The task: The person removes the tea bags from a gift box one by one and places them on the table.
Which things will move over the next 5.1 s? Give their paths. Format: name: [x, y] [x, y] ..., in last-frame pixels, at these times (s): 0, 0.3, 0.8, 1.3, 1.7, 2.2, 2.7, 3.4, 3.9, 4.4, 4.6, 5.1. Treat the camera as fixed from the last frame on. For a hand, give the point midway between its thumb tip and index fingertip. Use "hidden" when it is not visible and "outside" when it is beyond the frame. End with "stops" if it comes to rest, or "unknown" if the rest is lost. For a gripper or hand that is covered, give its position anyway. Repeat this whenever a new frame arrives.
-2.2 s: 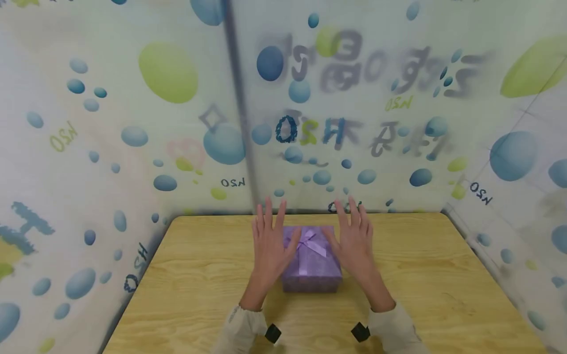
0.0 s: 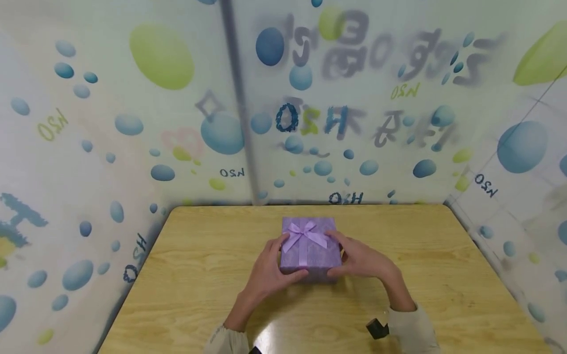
purple gift box lid with ribbon bow: [310, 244] [311, 243] [310, 239] [308, 233] [291, 230] [262, 235] [238, 240] [220, 252] [219, 254] stops
right hand: [321, 252] [322, 251] [323, 248] [320, 243] [302, 243] [271, 247] [256, 249] [235, 262] [232, 263] [230, 265] [231, 265] [248, 301]

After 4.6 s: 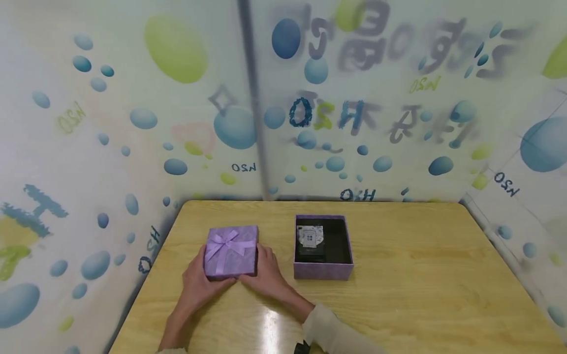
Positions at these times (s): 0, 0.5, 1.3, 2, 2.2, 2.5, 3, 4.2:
left hand: [214, 262] [215, 248] [308, 235] stops
right hand: [243, 259] [259, 296] [318, 249] [311, 247] [313, 244] [313, 241] [314, 242] [312, 230]

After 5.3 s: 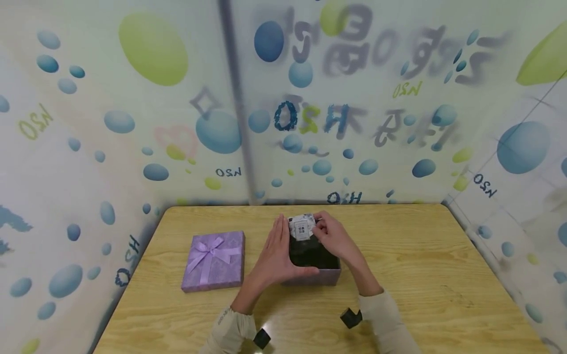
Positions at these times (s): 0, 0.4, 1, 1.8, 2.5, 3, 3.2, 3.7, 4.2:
black and white tea bag: [302, 232] [306, 230] [318, 225] [332, 222] [341, 220] [347, 218] [349, 217] [352, 219] [351, 228]
right hand: [307, 224] [313, 223] [323, 218] [337, 213] [346, 213] [354, 211] [355, 210] [357, 212] [356, 222]

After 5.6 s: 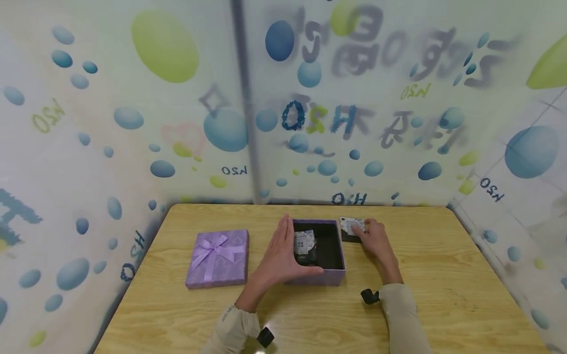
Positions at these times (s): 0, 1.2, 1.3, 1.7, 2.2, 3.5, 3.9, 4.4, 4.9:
right hand: [357, 225] [332, 217] [328, 219] [316, 227] [309, 242] [306, 246] [303, 245] [302, 242] [303, 236]

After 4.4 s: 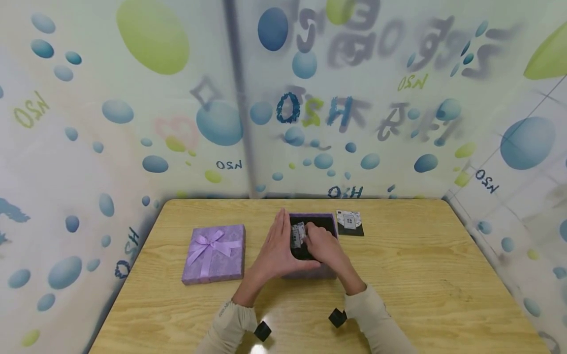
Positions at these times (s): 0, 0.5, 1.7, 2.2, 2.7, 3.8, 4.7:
black and white tea bag: [299, 238] [299, 237] [299, 230] [304, 224] [314, 217] [332, 220] [354, 212]
right hand: [299, 236] [299, 231] [300, 226] [310, 221] [321, 216] [339, 217] [361, 211]

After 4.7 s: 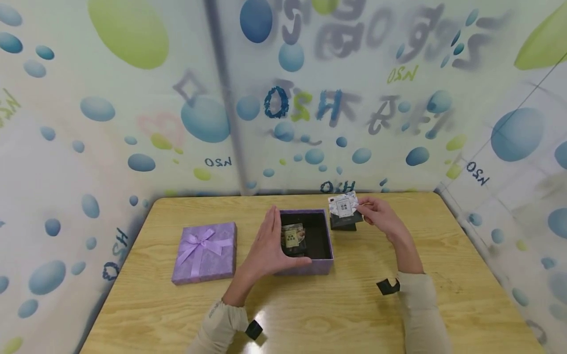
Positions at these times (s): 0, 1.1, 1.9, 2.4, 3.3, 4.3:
black and white tea bag: [345, 208] [368, 213] [372, 218] stops
right hand: [352, 207] [375, 211] [375, 221] [374, 223] [359, 213] [323, 216]

